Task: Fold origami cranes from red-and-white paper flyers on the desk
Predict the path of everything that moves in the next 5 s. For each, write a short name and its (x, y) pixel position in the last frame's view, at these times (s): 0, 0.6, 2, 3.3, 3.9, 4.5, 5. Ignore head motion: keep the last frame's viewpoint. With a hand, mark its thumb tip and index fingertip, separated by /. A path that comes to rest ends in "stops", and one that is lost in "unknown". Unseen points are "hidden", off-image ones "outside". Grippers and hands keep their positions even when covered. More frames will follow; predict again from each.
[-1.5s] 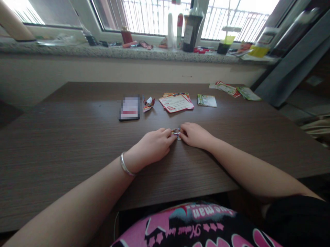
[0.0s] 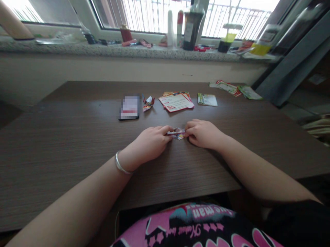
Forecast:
left hand: (167, 141)/(174, 139) (169, 140)/(172, 140) (171, 140)/(174, 130) (171, 144)/(172, 142) (171, 142)/(172, 140) (173, 140)/(172, 140) (173, 138)/(169, 139)
right hand: (189, 136)/(185, 139) (181, 139)/(178, 130) (181, 133)/(179, 133) (181, 142)/(179, 142) (179, 142)/(178, 141) stops

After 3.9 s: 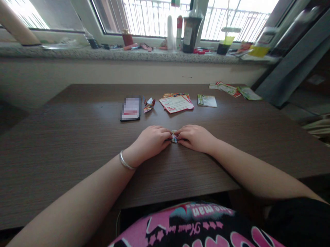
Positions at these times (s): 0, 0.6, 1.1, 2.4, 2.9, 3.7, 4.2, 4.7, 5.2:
right hand: (178, 142)/(177, 141) (177, 142)/(177, 141) (177, 140)/(177, 139) (177, 135)/(183, 137) (178, 134)/(182, 136) (178, 134)/(182, 136) (180, 134)/(182, 136) (184, 137)/(182, 139) (186, 137)/(184, 139)

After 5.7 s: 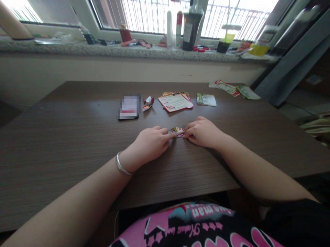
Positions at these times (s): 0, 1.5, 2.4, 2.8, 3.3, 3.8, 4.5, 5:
colorful flyer paper, partly folded crane: (177, 132) (176, 139) (173, 137) stops
left hand: (169, 141)/(176, 136) (169, 137)/(173, 136) (173, 144)/(171, 134) (172, 140)/(168, 141) (170, 140)/(168, 141) (170, 140)/(169, 141) (166, 141)/(177, 140) (167, 141)/(176, 139)
right hand: (187, 137)/(184, 139) (182, 138)/(179, 139) (179, 141)/(179, 140) (178, 141)/(179, 140) (177, 140)/(176, 140) (178, 137)/(179, 139) (178, 137)/(180, 138) (179, 136)/(183, 138)

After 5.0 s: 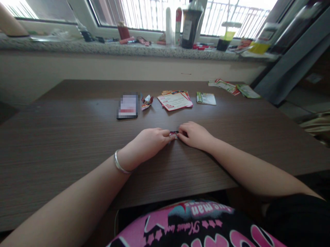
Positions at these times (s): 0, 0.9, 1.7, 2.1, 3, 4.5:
left hand: (166, 140)/(175, 138) (166, 141)/(174, 138) (169, 142)/(176, 138) (168, 142)/(174, 140) (165, 141)/(171, 139) (168, 140)/(168, 139)
right hand: (178, 135)/(182, 137) (178, 135)/(183, 137) (180, 137)/(178, 138) (181, 138)/(181, 141) (187, 140)/(182, 140) (177, 140)/(176, 138)

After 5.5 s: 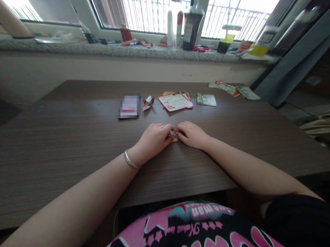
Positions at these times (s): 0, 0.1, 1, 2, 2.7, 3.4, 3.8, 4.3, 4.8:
left hand: (172, 137)/(173, 133) (172, 137)/(172, 132) (171, 136)/(170, 135) (169, 136)/(166, 140) (167, 138)/(164, 140) (170, 136)/(169, 134) (170, 138)/(172, 139) stops
right hand: (176, 133)/(177, 135) (177, 133)/(177, 134) (175, 135)/(174, 134) (178, 138)/(181, 138) (187, 137)/(188, 137) (180, 138)/(178, 135) (177, 138)/(177, 138) (177, 135)/(176, 135) (179, 140)/(178, 140)

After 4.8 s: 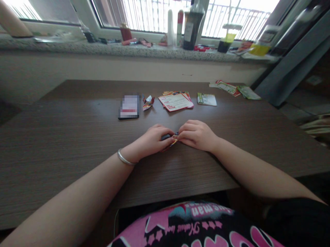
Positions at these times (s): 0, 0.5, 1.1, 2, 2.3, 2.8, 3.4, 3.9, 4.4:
colorful flyer paper, partly folded crane: (173, 139) (175, 136) (175, 134) (172, 130) (174, 126) (174, 126) (174, 128) (171, 124) (170, 124)
left hand: (176, 139)/(174, 140) (177, 139)/(172, 138) (176, 137)/(171, 138) (175, 132)/(169, 128) (176, 129)/(170, 124) (178, 133)/(175, 128) (179, 133)/(178, 129) (179, 131)/(178, 126) (179, 131)/(177, 126)
right hand: (180, 140)/(178, 140) (181, 139)/(179, 139) (179, 138)/(178, 137) (184, 130)/(183, 130) (176, 130)/(181, 127) (177, 127)/(181, 127) (177, 130)/(177, 129) (175, 136)/(176, 129) (177, 134)/(179, 130)

